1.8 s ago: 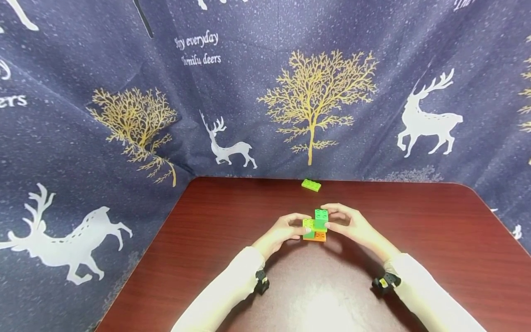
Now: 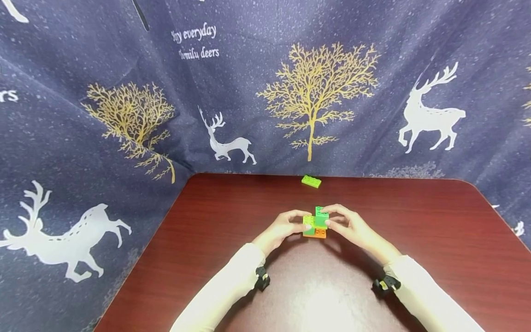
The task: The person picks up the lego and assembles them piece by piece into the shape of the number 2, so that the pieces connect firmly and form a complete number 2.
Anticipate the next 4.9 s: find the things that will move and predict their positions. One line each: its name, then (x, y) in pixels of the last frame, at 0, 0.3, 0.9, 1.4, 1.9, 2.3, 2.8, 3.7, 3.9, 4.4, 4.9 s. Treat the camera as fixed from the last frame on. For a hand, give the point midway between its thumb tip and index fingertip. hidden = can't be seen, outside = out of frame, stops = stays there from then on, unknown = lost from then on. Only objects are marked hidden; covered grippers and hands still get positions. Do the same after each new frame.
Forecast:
right hand: (324, 219) (323, 220) (323, 221) (322, 219) (322, 220) (321, 221) (321, 220) (323, 196) (323, 188) (325, 181) (323, 181)

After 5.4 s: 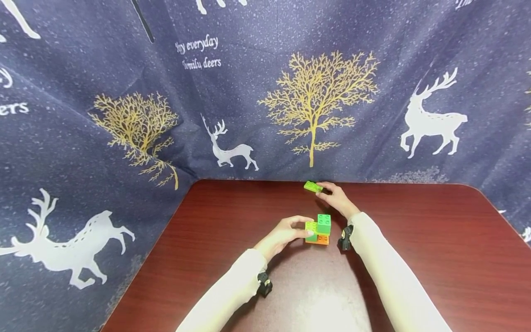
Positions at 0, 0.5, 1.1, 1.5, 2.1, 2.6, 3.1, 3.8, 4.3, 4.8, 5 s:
lime flat lego brick: (313, 187) (313, 187) (317, 191) (318, 195) (320, 192) (319, 191) (321, 190) (324, 193) (325, 197) stops
right hand: (317, 189) (316, 192) (320, 195) (323, 198) (325, 196) (325, 195) (327, 194) (331, 196) (333, 199) (336, 202) (336, 202)

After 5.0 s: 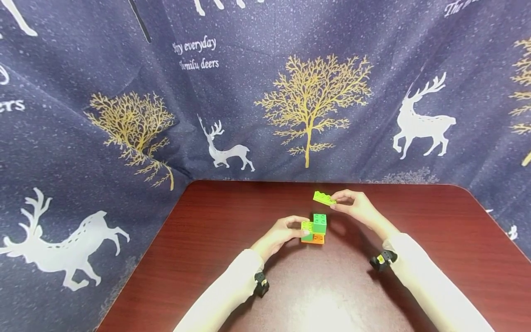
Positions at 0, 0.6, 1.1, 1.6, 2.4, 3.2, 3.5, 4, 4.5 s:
lime flat lego brick: (324, 198) (320, 202) (318, 208) (314, 212) (313, 215) stops
right hand: (331, 202) (328, 207) (326, 213) (322, 218) (322, 221) stops

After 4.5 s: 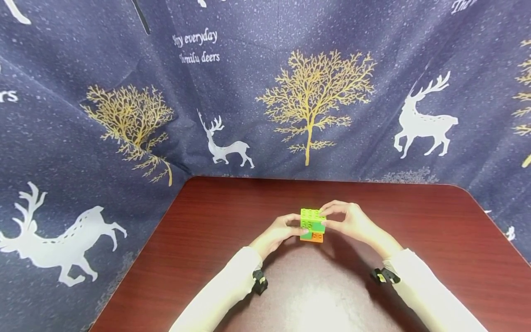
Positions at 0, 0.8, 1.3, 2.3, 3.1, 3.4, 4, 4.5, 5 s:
green square lego brick: (318, 226) (319, 226) (318, 226) (319, 226) (319, 224) (319, 221) (319, 214) (318, 210) (316, 209)
lime flat lego brick: (313, 215) (313, 214) (313, 215) (313, 215) (313, 213) (313, 210) (314, 203) stops
right hand: (320, 221) (320, 221) (322, 221) (325, 219) (325, 216) (324, 213) (325, 205) (324, 201) (322, 201)

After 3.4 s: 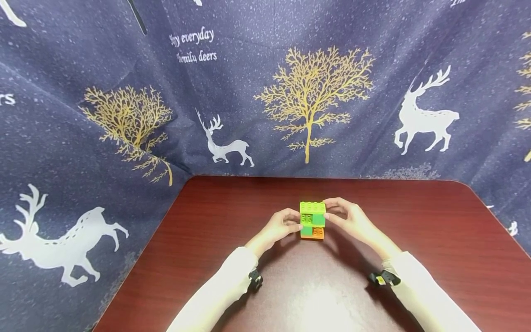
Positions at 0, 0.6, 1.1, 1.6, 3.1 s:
green square lego brick: (319, 219) (319, 212) stops
right hand: (324, 210) (325, 203) (324, 199) (322, 199) (321, 203)

